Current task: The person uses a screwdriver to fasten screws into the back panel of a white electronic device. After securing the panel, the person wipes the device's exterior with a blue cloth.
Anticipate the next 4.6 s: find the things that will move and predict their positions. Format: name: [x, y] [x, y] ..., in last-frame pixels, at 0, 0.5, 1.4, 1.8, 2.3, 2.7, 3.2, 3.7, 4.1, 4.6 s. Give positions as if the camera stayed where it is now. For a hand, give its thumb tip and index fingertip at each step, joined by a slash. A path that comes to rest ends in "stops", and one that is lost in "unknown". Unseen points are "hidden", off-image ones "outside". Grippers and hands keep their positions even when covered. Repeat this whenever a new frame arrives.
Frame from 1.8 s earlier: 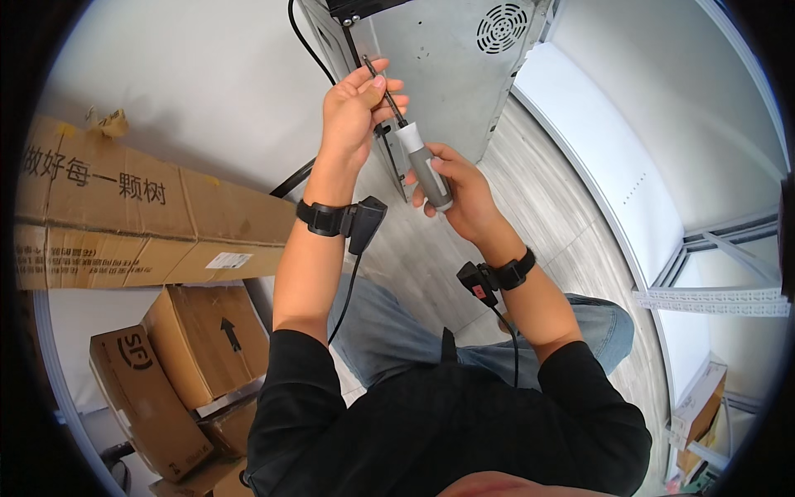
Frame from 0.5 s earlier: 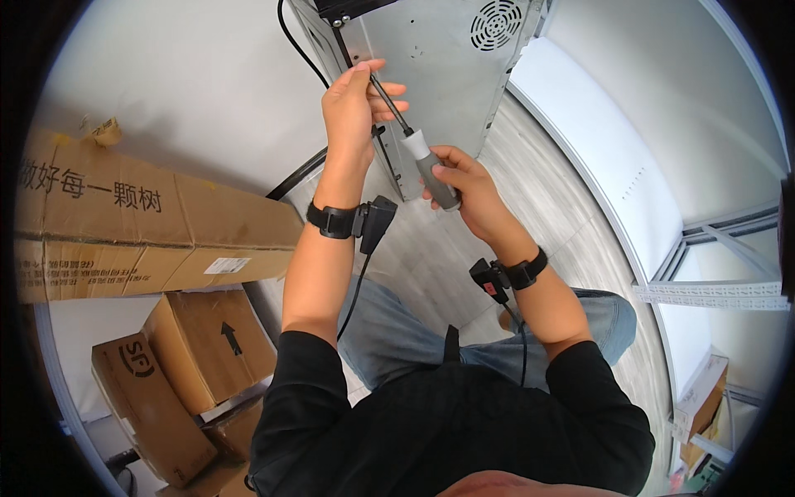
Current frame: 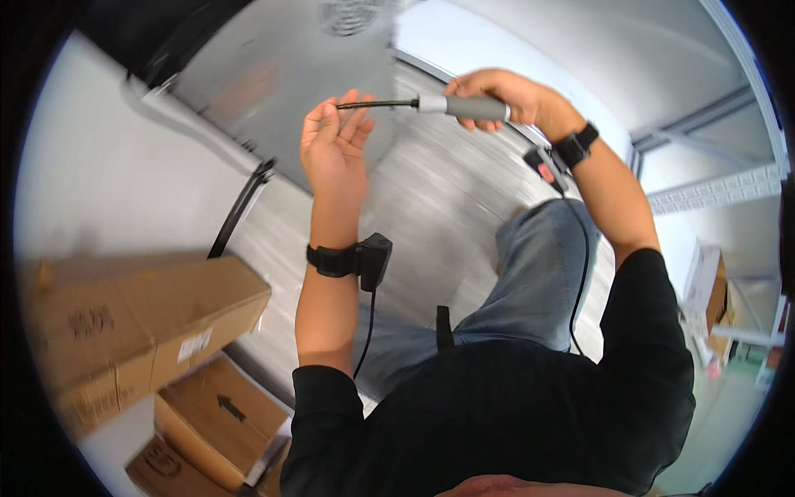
gray-handled screwdriver: [431, 104] [518, 120] [522, 99] [513, 98] [477, 81] [473, 110] [349, 190] [324, 201] [318, 199] [302, 212]
small metal screw: [334, 107] [472, 102] [476, 76] [477, 68] hidden hidden hidden hidden hidden hidden
left hand: [326, 104]/[334, 100] [470, 99]/[473, 102] [485, 68]/[483, 67] [475, 69]/[476, 65] [444, 53]/[445, 55] [409, 98]/[420, 95] [258, 140]/[278, 113] [249, 133]/[272, 114] [244, 136]/[267, 116] [257, 145]/[266, 131]
right hand: [458, 88]/[448, 104] [533, 117]/[528, 127] [533, 106]/[523, 107] [524, 106]/[515, 107] [495, 85]/[487, 89] [497, 112]/[489, 111] [379, 211]/[364, 203] [352, 219]/[334, 217] [351, 210]/[324, 225] [310, 250]/[319, 215]

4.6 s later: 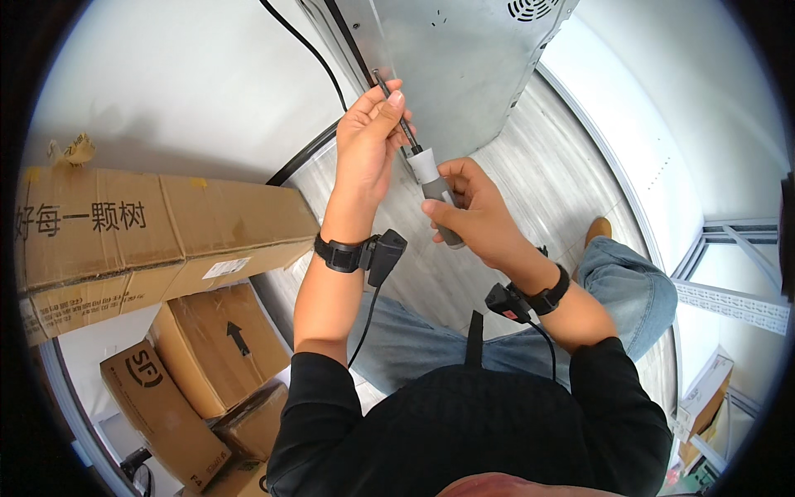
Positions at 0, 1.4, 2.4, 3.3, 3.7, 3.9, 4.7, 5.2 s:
gray-handled screwdriver: [424, 165] [416, 164] [419, 163] [455, 173] [625, 147] [652, 144] [670, 176] [670, 173]
small metal screw: [375, 71] [371, 74] [369, 74] [384, 111] [528, 106] [584, 105] [639, 141] [644, 143]
left hand: [396, 92]/[402, 85] [391, 95]/[394, 84] [395, 99]/[391, 88] [375, 100]/[393, 98] [543, 101]/[545, 100] [600, 103]/[599, 107] [638, 140]/[636, 138] [643, 143]/[644, 141]
right hand: [425, 201]/[435, 174] [441, 191]/[420, 179] [420, 211]/[420, 178] [472, 206]/[461, 186] [645, 162]/[630, 157] [669, 148]/[658, 152] [676, 183]/[667, 183] [676, 180]/[667, 181]

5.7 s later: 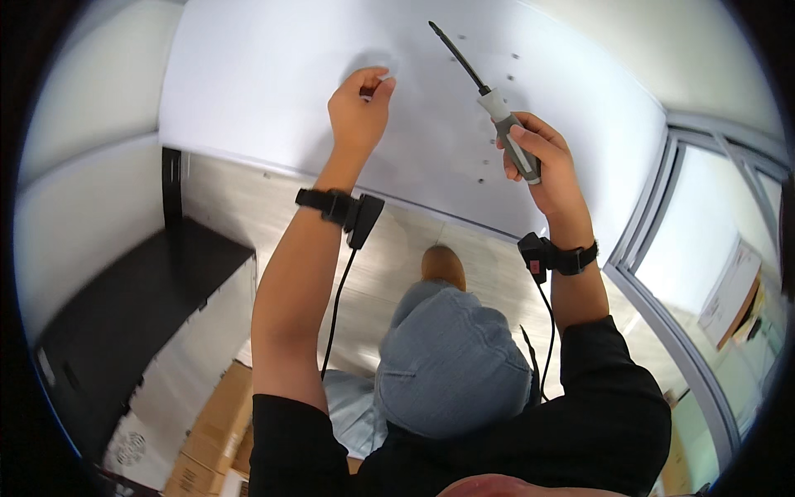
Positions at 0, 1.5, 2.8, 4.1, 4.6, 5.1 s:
gray-handled screwdriver: [493, 106] [237, 452] [234, 441] [231, 437] [236, 435] [257, 449]
small metal screw: hidden hidden [179, 436] [178, 433] [177, 425] [196, 436]
left hand: [388, 83]/[385, 72] [193, 438]/[180, 423] [194, 437]/[184, 423] [191, 433]/[182, 419] [193, 432]/[183, 418] [195, 433]/[199, 426]
right hand: [514, 127]/[496, 123] [254, 469]/[244, 451] [250, 450]/[240, 431] [252, 448]/[245, 428] [258, 442]/[253, 425] [281, 458]/[275, 443]

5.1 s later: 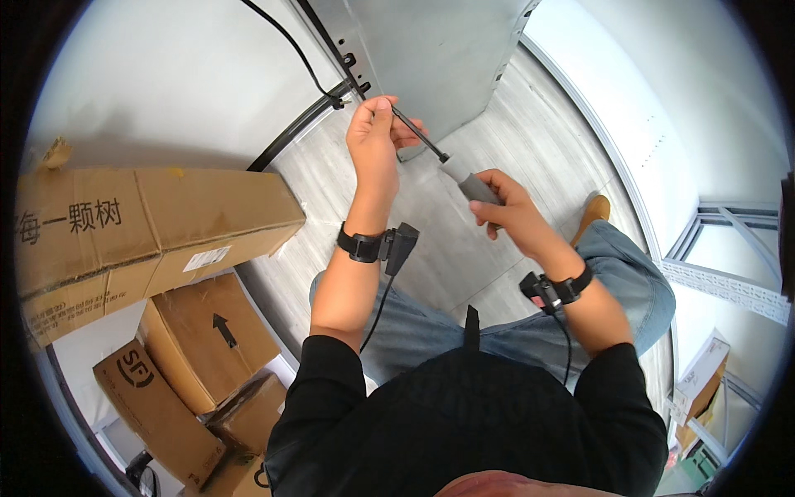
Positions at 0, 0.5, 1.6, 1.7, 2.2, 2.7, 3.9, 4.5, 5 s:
gray-handled screwdriver: [453, 169] [622, 101] [652, 162] [652, 162] [649, 149] [652, 139] [566, 196] [572, 192] [572, 191]
small metal screw: [477, 58] [579, 61] [650, 125] [649, 125] [733, 256] stops
left hand: [382, 99]/[397, 100] [557, 56]/[560, 57] [630, 128]/[631, 127] [628, 129]/[630, 127] [618, 120]/[617, 117] [622, 102]/[619, 101] [542, 119]/[548, 111] [543, 112]/[553, 111] [543, 111]/[553, 111]
right hand: [471, 203]/[470, 185] [654, 117]/[637, 108] [656, 172]/[651, 173] [655, 173]/[651, 174] [655, 162]/[650, 161] [665, 155]/[654, 148] [588, 219]/[565, 219] [596, 213]/[570, 215] [601, 213]/[575, 216]

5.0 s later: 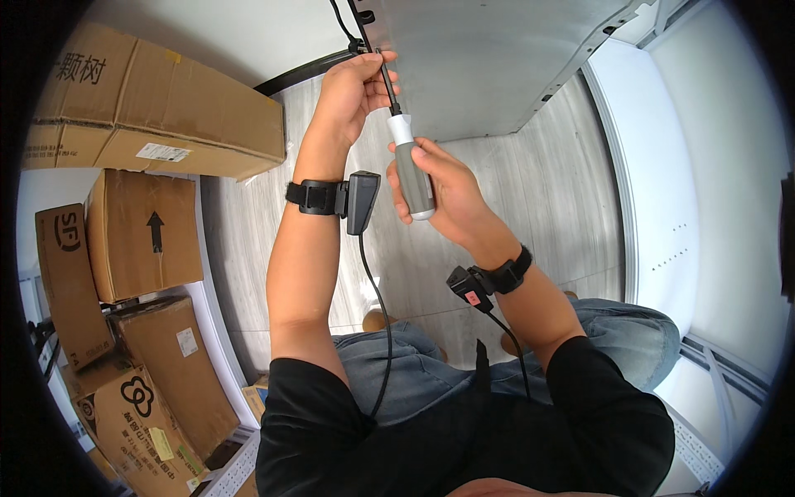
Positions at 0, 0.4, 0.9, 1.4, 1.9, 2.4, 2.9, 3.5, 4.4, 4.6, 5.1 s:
gray-handled screwdriver: [400, 128] [395, 134] [396, 136] [398, 137] [400, 137] [393, 139] [397, 139] [464, 143] [649, 236] [640, 264] [652, 275]
small metal screw: [378, 50] [381, 49] [386, 51] [386, 48] [389, 50] [388, 51] [386, 49] hidden hidden [641, 201] [654, 225]
left hand: [373, 56]/[395, 57] [402, 68]/[396, 65] [397, 66]/[396, 60] [403, 75]/[396, 64] [407, 72]/[397, 67] [390, 67]/[395, 63] [384, 53]/[395, 61] [408, 53]/[421, 53] [645, 173]/[640, 179] [638, 198]/[635, 199] [649, 224]/[651, 224]
right hand: [420, 145]/[392, 150] [381, 161]/[391, 155] [401, 178]/[384, 162] [380, 193]/[389, 174] [384, 197]/[393, 173] [398, 194]/[389, 173] [389, 193]/[396, 176] [489, 197]/[472, 160] [657, 244]/[646, 249] [647, 275]/[636, 275] [655, 285]/[645, 282]

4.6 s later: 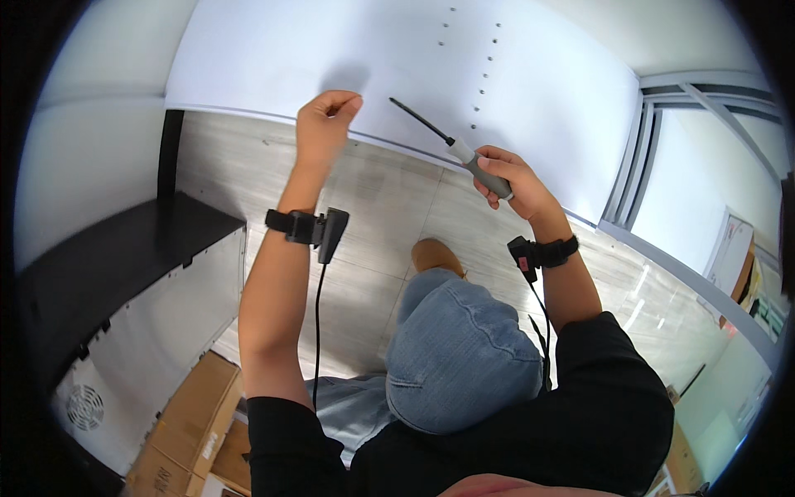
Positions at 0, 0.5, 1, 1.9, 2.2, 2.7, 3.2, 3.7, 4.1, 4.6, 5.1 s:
gray-handled screwdriver: [460, 150] [501, 124] [491, 122] [212, 381] [225, 362] [245, 353] [244, 355] [243, 358] [245, 349] stops
small metal screw: [361, 96] [437, 56] [434, 55] hidden hidden hidden hidden hidden hidden hidden hidden
left hand: [356, 98]/[358, 100] [432, 62]/[433, 56] [417, 64]/[416, 54] [187, 383]/[181, 362] [194, 359]/[188, 343] [200, 339]/[202, 327] [199, 341]/[202, 330] [198, 345]/[202, 336] [204, 337]/[204, 329] stops
right hand: [481, 155]/[472, 162] [517, 137]/[500, 144] [509, 134]/[495, 141] [218, 407]/[234, 387] [230, 383]/[245, 370] [254, 362]/[259, 362] [253, 365]/[258, 365] [252, 366]/[256, 365] [257, 365]/[258, 351] [273, 370]/[268, 356] [278, 371]/[263, 354]

